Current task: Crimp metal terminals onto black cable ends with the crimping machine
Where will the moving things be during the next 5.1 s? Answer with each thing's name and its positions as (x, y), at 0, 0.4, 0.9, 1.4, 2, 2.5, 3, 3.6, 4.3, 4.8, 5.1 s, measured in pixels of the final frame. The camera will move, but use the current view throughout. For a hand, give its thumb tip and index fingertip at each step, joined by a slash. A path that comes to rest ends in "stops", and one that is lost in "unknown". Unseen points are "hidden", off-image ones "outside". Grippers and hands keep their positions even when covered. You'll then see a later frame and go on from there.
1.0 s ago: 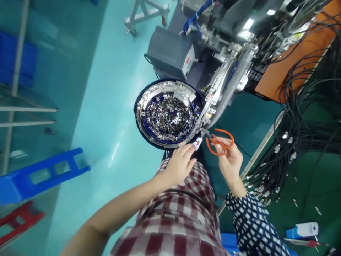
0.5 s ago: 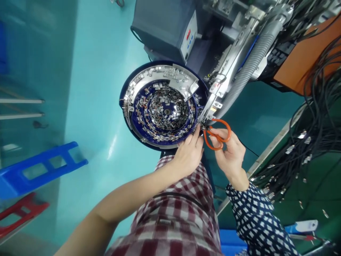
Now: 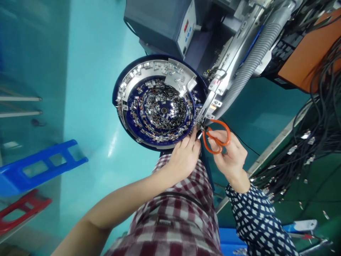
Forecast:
orange-handled scissors: (213, 135) (213, 131) (214, 130) (212, 135) (221, 138) (222, 139) (222, 140) (220, 144) (214, 148) (217, 137) (214, 129)
left hand: (196, 149)/(197, 142) (196, 151)/(197, 143) (196, 152)/(197, 144) (196, 152)/(198, 142) (194, 154)/(196, 146) (193, 159)/(195, 149) (193, 158)/(195, 146) (190, 162)/(192, 146) (193, 160)/(194, 145) stops
right hand: (211, 141)/(210, 133) (212, 137)/(209, 129) (212, 137)/(210, 129) (208, 142)/(207, 133) (220, 144)/(220, 137) (221, 145)/(221, 139) (220, 146)/(221, 140) (218, 151)/(219, 145) (211, 154)/(210, 148) (214, 141)/(214, 136) (211, 134)/(209, 127)

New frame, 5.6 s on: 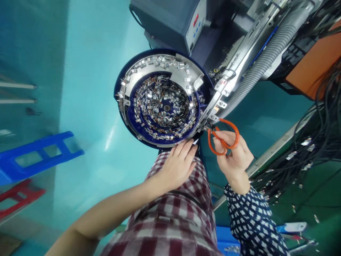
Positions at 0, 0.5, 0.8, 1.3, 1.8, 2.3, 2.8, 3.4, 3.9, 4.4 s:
orange-handled scissors: (220, 136) (220, 132) (225, 130) (225, 124) (228, 123) (228, 124) (233, 122) (231, 121) (231, 115) (235, 111)
left hand: (194, 161)/(197, 147) (195, 162)/(198, 149) (196, 164)/(200, 154) (197, 164)/(201, 156) (197, 163)/(201, 155) (196, 162)/(200, 155) (190, 163)/(195, 156) (192, 164)/(196, 158) stops
right hand: (216, 141)/(215, 134) (217, 136)/(217, 130) (222, 135)/(222, 128) (221, 127)/(221, 120) (225, 126)/(226, 119) (225, 129)/(227, 121) (230, 127)/(231, 120) (227, 126)/(229, 119) (226, 120)/(227, 112) (229, 114)/(230, 107)

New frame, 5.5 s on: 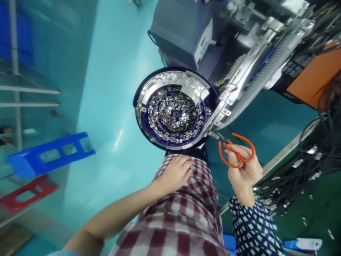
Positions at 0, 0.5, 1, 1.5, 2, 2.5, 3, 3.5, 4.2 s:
orange-handled scissors: (230, 146) (210, 158) (183, 151) (178, 149) (184, 148) (194, 153) (201, 158) (209, 160) (219, 159)
small bunch of metal terminals: hidden hidden hidden (139, 110) (128, 115) (144, 115) (152, 105) (181, 82) (185, 78)
left hand: (191, 169)/(193, 164) (171, 165)/(175, 161) (134, 113)/(136, 100) (136, 116)/(141, 105) (133, 120)/(134, 114) (155, 118)/(155, 115) (160, 109)/(159, 105) (186, 87)/(188, 85) (185, 81)/(193, 78)
right hand: (228, 152)/(230, 147) (209, 160)/(209, 157) (183, 155)/(179, 150) (179, 152)/(174, 147) (184, 153)/(181, 148) (193, 158)/(192, 153) (200, 162)/(199, 158) (207, 164)/(208, 159) (215, 163)/(219, 157)

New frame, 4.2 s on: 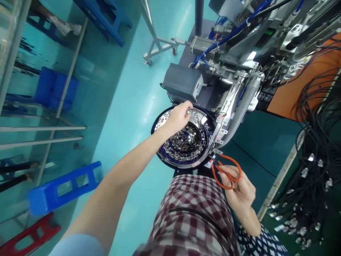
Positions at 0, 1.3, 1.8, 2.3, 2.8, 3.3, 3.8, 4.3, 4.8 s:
orange-handled scissors: (223, 170) (222, 170) (219, 171) (211, 173) (207, 174) (204, 172) (205, 173) (207, 173) (212, 174)
left hand: (188, 114)/(194, 112) (194, 128)/(200, 116) (166, 131)/(168, 119) (151, 139)/(156, 129) (149, 142)/(152, 132) (152, 140)/(153, 129) (153, 139)/(153, 128) (163, 138)/(163, 125) (176, 136)/(179, 126)
right hand: (221, 175)/(222, 168) (222, 175)/(221, 169) (219, 176)/(218, 171) (209, 177)/(209, 172) (205, 177)/(204, 171) (203, 177)/(202, 172) (205, 177)/(203, 172) (207, 178)/(204, 172) (212, 179)/(211, 172)

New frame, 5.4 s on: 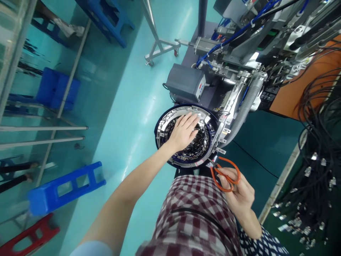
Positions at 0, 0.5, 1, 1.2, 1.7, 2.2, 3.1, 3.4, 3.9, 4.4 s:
orange-handled scissors: (222, 172) (225, 172) (228, 176) (227, 178) (221, 182) (221, 184) (220, 184) (219, 183) (221, 184) (221, 181)
left hand: (198, 130)/(201, 118) (204, 140)/(207, 126) (199, 142)/(207, 138) (188, 139)/(194, 133) (185, 162)/(190, 155) (191, 167)/(196, 158) (179, 179)/(181, 171) (176, 176)/(175, 165) (161, 157)/(155, 145) (160, 154)/(155, 143)
right hand: (221, 177)/(221, 170) (225, 178)/(224, 171) (227, 180)/(228, 174) (226, 182)/(226, 176) (221, 185)/(220, 180) (222, 187)/(220, 181) (220, 187)/(219, 182) (220, 188)/(219, 182) (220, 187)/(220, 181) (221, 185)/(221, 179)

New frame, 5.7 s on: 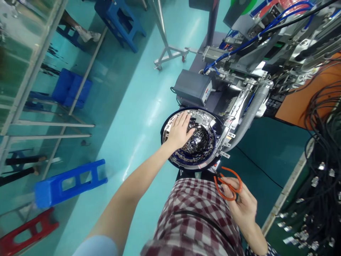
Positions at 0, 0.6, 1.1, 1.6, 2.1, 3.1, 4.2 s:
orange-handled scissors: (225, 182) (230, 184) (262, 139) (252, 120) (250, 115) (251, 111) (256, 154)
left hand: (194, 129)/(191, 114) (196, 134)/(197, 123) (194, 161)/(199, 157) (208, 172)/(215, 170) (211, 167)/(219, 165) (211, 166)/(217, 165) (211, 171)/(219, 169)
right hand: (224, 187)/(224, 180) (229, 189)/(229, 182) (263, 142)/(263, 135) (249, 123)/(249, 117) (248, 119)/(246, 113) (248, 113)/(247, 107) (254, 160)/(256, 152)

